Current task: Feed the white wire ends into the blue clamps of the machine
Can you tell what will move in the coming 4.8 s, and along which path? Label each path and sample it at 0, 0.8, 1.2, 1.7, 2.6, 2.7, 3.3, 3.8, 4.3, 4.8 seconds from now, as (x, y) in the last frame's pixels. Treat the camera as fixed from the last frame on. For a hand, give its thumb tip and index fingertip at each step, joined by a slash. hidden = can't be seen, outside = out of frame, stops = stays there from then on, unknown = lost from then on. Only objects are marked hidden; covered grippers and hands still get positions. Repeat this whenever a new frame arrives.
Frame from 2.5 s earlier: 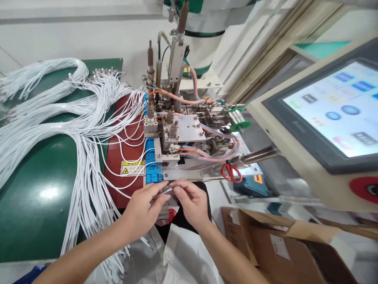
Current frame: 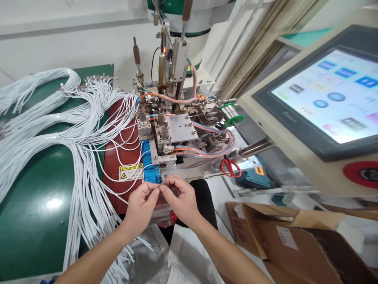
white wire: (158, 187) (157, 187) (156, 187) (158, 195) (158, 187) (157, 188) (150, 182) stops
left hand: (160, 189)/(161, 191) (159, 190)/(159, 191) (159, 189)/(159, 191) (156, 199)/(160, 205) (157, 190)/(159, 193) (158, 190)/(158, 191) (142, 184)/(147, 184) stops
right hand: (163, 186)/(163, 190) (163, 185)/(163, 190) (163, 185)/(161, 190) (166, 194)/(165, 199) (164, 188)/(162, 190) (165, 188)/(163, 191) (166, 180)/(164, 183) (167, 181)/(165, 184) (166, 178)/(165, 183) (165, 178)/(165, 184)

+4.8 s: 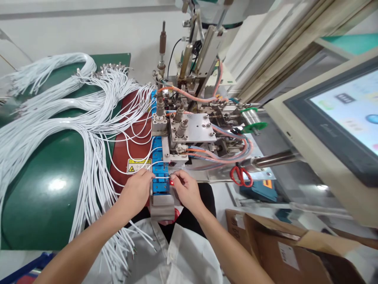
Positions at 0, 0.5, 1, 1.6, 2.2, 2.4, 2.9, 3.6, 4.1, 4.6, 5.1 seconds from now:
white wire: (159, 178) (158, 178) (159, 179) (159, 179) (158, 179) (159, 180) (153, 162) stops
white wire: hidden hidden hidden hidden hidden hidden hidden (171, 197) (167, 195) (167, 189) (167, 188)
left hand: (148, 179)/(156, 179) (148, 179)/(156, 180) (148, 179)/(156, 180) (148, 180)/(156, 181) (148, 181)/(156, 182) (150, 184)/(155, 185) (145, 227)/(143, 226) (162, 201)/(170, 201) (175, 199)/(173, 189) (163, 190)/(166, 190) (165, 190)/(168, 194)

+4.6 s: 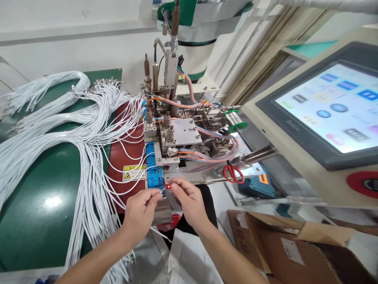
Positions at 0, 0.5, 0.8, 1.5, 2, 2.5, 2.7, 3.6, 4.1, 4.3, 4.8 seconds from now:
white wire: (161, 192) (161, 191) (159, 188) (158, 188) (160, 202) (161, 189) (161, 189) (157, 182) stops
left hand: (158, 193)/(161, 193) (159, 193)/(163, 197) (158, 191)/(162, 193) (157, 190)/(160, 193) (160, 203)/(162, 210) (160, 193)/(161, 194) (161, 194)/(162, 196) (147, 186)/(156, 185) (147, 183)/(153, 184) (147, 183)/(153, 184) (147, 186)/(152, 181)
right hand: (171, 186)/(167, 187) (166, 189)/(165, 196) (163, 187)/(162, 195) (163, 189)/(161, 192) (165, 198)/(165, 204) (166, 189)/(164, 190) (164, 187)/(164, 191) (169, 182)/(167, 186) (169, 180)/(168, 185) (167, 175)/(169, 185) (175, 170)/(175, 180)

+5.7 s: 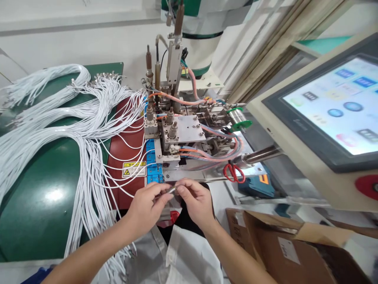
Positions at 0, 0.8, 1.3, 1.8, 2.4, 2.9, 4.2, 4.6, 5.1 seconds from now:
white wire: (170, 190) (165, 187) (163, 187) (161, 188) (161, 187) (162, 187) (155, 180) stops
left hand: (167, 192)/(171, 191) (164, 192)/(165, 193) (164, 189)/(164, 194) (162, 190)/(162, 193) (158, 191)/(160, 193) (161, 191)/(162, 184) (147, 181)/(153, 181) stops
right hand: (178, 186)/(176, 188) (172, 186)/(168, 190) (169, 186)/(168, 192) (167, 188)/(167, 193) (166, 187)/(166, 193) (166, 187)/(166, 191) (166, 176)/(163, 178) (170, 174)/(168, 179) (166, 172)/(169, 184)

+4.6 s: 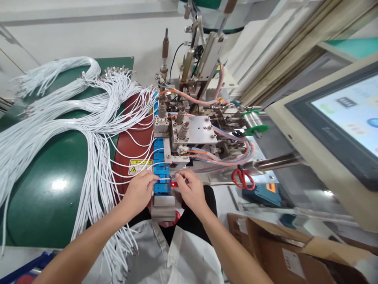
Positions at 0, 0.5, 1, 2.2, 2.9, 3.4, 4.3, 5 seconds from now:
white wire: (162, 179) (163, 179) hidden (155, 163) stops
right hand: (177, 174)/(175, 180) (174, 172)/(176, 184) (195, 173)/(188, 185) (182, 190)/(173, 187) (179, 185)/(177, 189) (176, 183)/(175, 187) stops

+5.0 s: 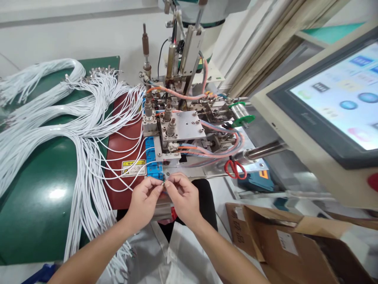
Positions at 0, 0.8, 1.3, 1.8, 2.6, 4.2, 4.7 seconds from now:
white wire: (162, 183) (163, 195) (164, 184) (163, 184) (155, 178) (149, 176) (149, 176)
left hand: (163, 185)/(163, 188) (161, 196)/(164, 201) (162, 187)/(163, 183) (158, 187)/(159, 180) (147, 179)/(152, 181) (121, 226)/(127, 232) (151, 204)/(156, 208)
right hand: (168, 182)/(168, 187) (169, 193)/(170, 198) (169, 183)/(169, 185) (172, 182)/(170, 186) (169, 174)/(165, 176) (182, 172)/(180, 184) (183, 180)/(178, 191)

